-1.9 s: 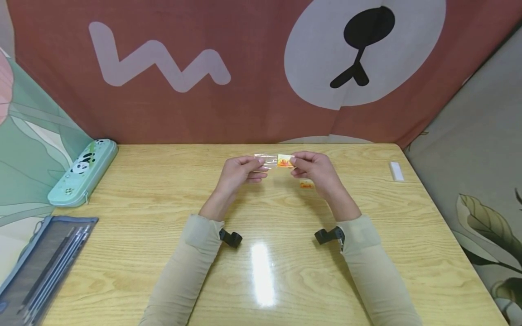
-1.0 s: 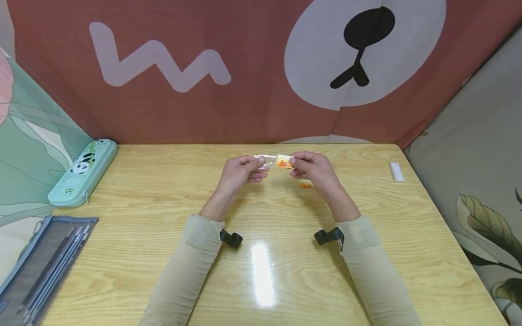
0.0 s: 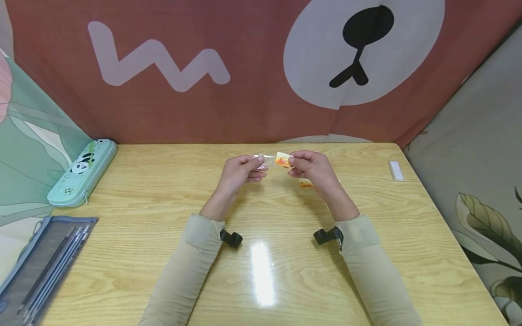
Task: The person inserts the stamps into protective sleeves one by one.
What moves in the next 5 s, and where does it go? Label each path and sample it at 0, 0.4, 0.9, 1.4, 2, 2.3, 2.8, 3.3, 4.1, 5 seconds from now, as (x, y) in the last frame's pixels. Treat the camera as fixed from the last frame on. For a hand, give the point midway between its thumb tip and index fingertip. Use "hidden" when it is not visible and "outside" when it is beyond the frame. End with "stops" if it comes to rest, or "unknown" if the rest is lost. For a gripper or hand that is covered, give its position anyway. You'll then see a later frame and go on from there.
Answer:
left hand: (266, 160) (265, 160) (266, 161) (266, 160) (269, 162) (269, 163) (270, 164) (272, 166) stops

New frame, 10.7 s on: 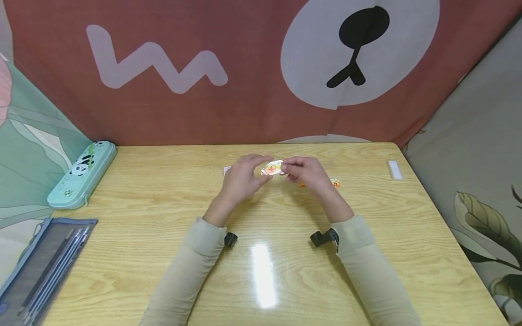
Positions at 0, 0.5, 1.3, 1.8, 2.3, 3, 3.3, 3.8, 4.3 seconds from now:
yellow and orange stamp: (273, 168) (272, 167) (265, 171) (265, 178) hidden hidden hidden hidden hidden
clear plastic sleeve: (273, 168) (272, 167) (265, 171) (266, 178) hidden hidden hidden hidden hidden
left hand: (275, 168) (273, 166) (267, 170) (266, 178) (277, 166) (297, 160) (302, 162) (300, 163) (296, 164)
right hand: (283, 166) (286, 162) (309, 172) (312, 176) (315, 174) (313, 182) (312, 183) stops

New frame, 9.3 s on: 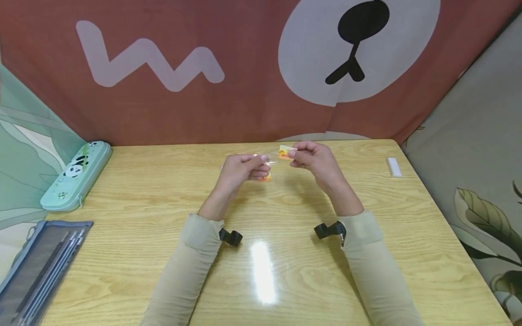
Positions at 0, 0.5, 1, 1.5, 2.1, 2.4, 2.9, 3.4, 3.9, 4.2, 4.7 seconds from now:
yellow and orange stamp: (286, 153) (284, 156) (282, 158) (283, 159) (283, 160) (283, 161) (281, 162) stops
right hand: (292, 151) (289, 155) stops

